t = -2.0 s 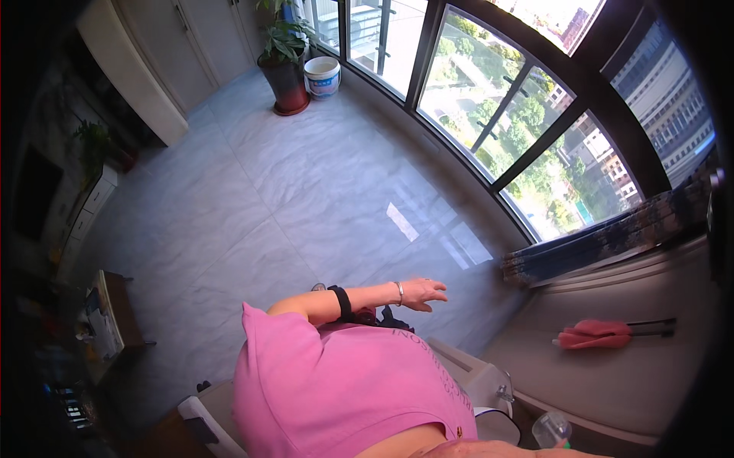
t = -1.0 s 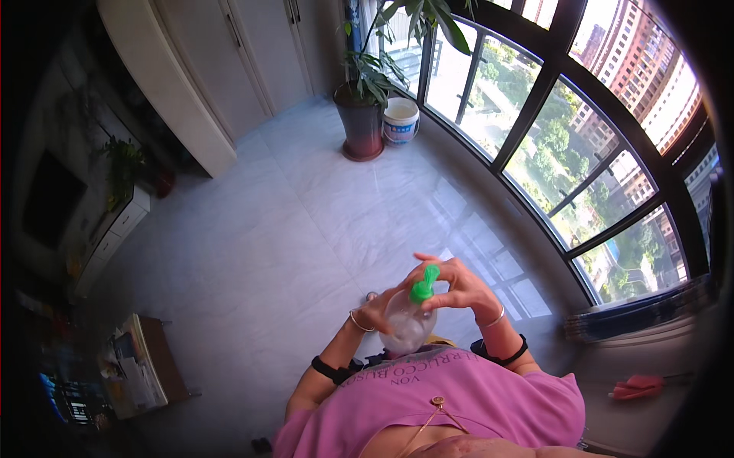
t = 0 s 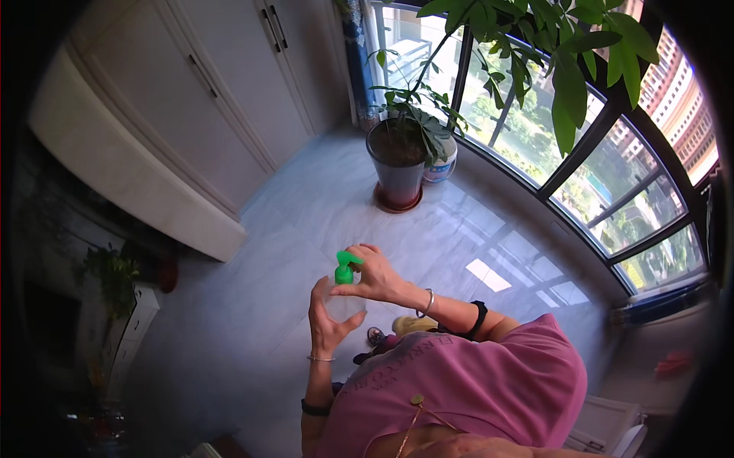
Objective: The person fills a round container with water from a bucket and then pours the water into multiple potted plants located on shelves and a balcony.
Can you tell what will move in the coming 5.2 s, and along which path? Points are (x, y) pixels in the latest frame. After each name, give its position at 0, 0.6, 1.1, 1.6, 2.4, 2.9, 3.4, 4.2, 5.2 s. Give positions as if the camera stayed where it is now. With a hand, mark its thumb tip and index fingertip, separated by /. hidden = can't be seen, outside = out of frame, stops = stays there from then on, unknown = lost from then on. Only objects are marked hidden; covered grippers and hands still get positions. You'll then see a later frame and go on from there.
clear round bottle: (345, 303) (288, 183) (281, 120) (304, 76) (351, 61) (408, 94) (436, 145) (434, 176) (429, 180)
green pump head with tube: (345, 270) (347, 108) (285, 91) (301, 67) (351, 55) (369, 80) (366, 102) (375, 121) (379, 126)
left hand: (363, 310)/(328, 277) (295, 194)/(288, 167) (274, 127)/(287, 104) (308, 88)/(306, 70) (352, 68)/(354, 55) (362, 83)/(364, 78) (363, 101)/(369, 101) (373, 119)/(378, 120) (376, 123)/(381, 124)
right hand: (336, 289)/(345, 261) (335, 113)/(341, 102) (281, 97)/(286, 91) (302, 76)/(312, 65) (344, 62)/(363, 55) (407, 91)/(420, 97) (437, 143)/(445, 149) (430, 170)/(440, 178) (424, 174)/(434, 182)

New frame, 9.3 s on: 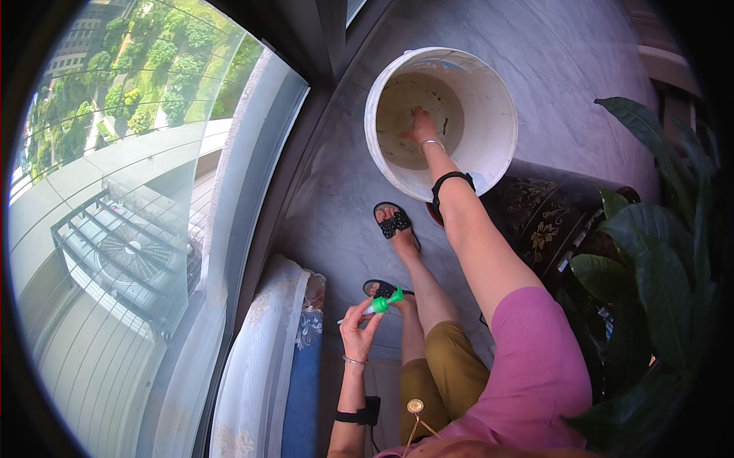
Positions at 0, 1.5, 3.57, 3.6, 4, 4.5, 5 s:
clear round bottle: (414, 120) (414, 120) (413, 116) (414, 114) (412, 110) (422, 107) (419, 152)
green pump head with tube: (381, 303) (379, 305) (380, 303) (380, 303) (373, 307) (357, 315) (310, 239)
left hand: (379, 312)/(371, 297) (379, 313)/(370, 298) (378, 312)/(369, 297) (378, 312)/(370, 297) (372, 316)/(361, 301) (355, 325)/(349, 310) (305, 254)/(296, 243)
right hand: (399, 134)/(413, 108) (401, 131)/(415, 106) (395, 120)/(416, 99) (396, 116)/(418, 98) (396, 114)/(415, 88) (407, 112)/(450, 79) (406, 151)/(450, 120)

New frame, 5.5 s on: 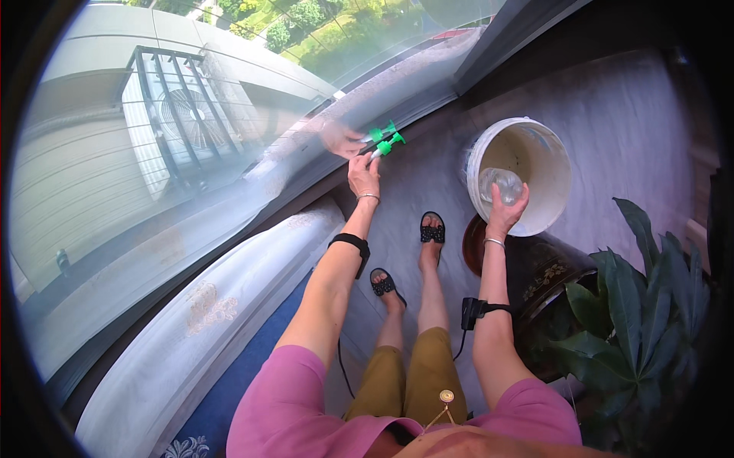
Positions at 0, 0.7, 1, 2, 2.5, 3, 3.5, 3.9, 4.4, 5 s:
clear round bottle: (501, 188) (499, 191) (499, 193) (499, 195) (499, 196) (498, 195) (497, 195) (497, 194) (510, 232) (520, 394)
green pump head with tube: (384, 147) (386, 151) (381, 149) (388, 143) (391, 144) (389, 140) (389, 141) (388, 142) (384, 223) (387, 319)
left hand: (376, 156)/(369, 150) (376, 160)/(357, 154) (375, 156)/(355, 150) (381, 142)/(379, 149) (387, 142)/(383, 145) (389, 142)/(380, 145) (386, 141)/(373, 147) (381, 132)/(382, 137) (379, 214)/(381, 215) (384, 314)/(382, 307)

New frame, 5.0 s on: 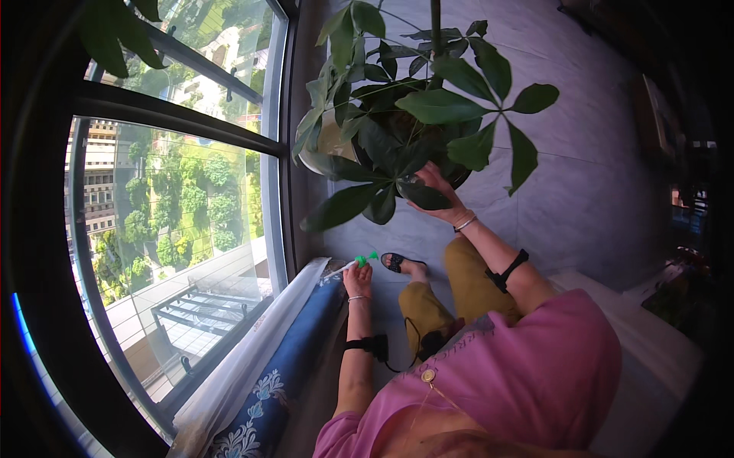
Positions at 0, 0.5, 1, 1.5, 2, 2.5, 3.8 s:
clear round bottle: (413, 189) (479, 187) (518, 190) (536, 215) (588, 155) (607, 48) hidden
green pump head with tube: (361, 261) (424, 262) (454, 254) (499, 239) (565, 216) (623, 95) outside
left hand: (353, 260)/(352, 259) (413, 263)/(415, 260) (449, 227)/(453, 213) (445, 206)/(457, 188) (525, 155)/(539, 125) (596, 48)/(600, 42) unknown
right hand: (410, 197)/(412, 167) (476, 208)/(480, 172) (513, 216)/(523, 173) (529, 240)/(536, 185) (626, 193)/(638, 94) (648, 90)/(655, 41) (613, 0)/(613, 3)

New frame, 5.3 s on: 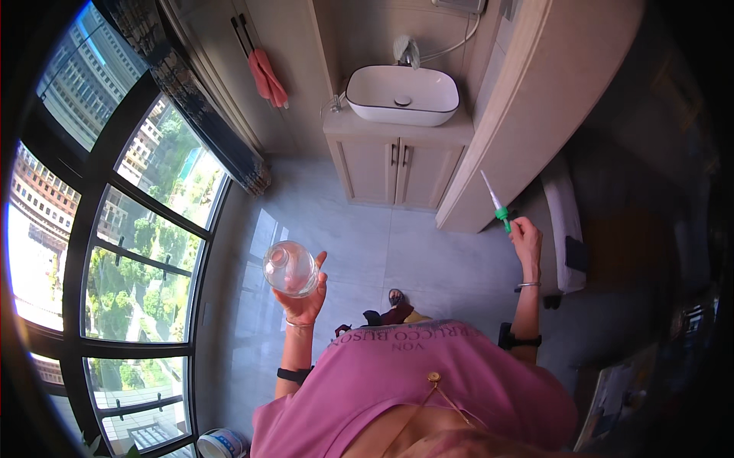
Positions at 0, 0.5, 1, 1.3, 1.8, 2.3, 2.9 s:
clear round bottle: (291, 269) (282, 219) (281, 179) (275, 182) (282, 185) (283, 183) (286, 207)
green pump head with tube: (502, 213) (409, 90) (403, 113) (405, 110) (405, 110) (405, 110) hidden
left hand: (274, 284)/(299, 247) (265, 224)/(277, 204) (264, 198)/(273, 179) (265, 201)/(271, 179) (274, 202)/(274, 183) (276, 204)/(277, 185) (288, 229)/(281, 209)
right hand: (513, 219)/(514, 222) (418, 93)/(421, 94) (407, 111)/(409, 112) (407, 62)/(405, 54) (420, 45)/(414, 42) (422, 81)/(426, 79) (366, 110)/(369, 109)

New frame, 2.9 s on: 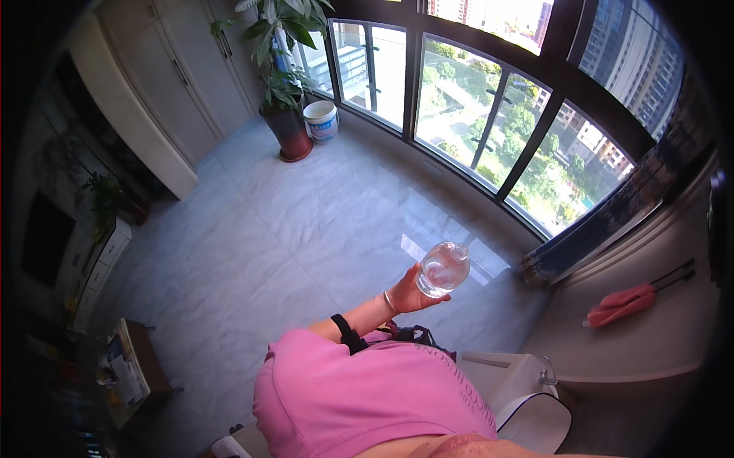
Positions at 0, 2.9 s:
clear round bottle: (443, 269) (122, 287)
left hand: (415, 259)/(447, 264) (122, 288)/(125, 279)
right hand: (529, 409)/(529, 413) (173, 168)/(170, 163)

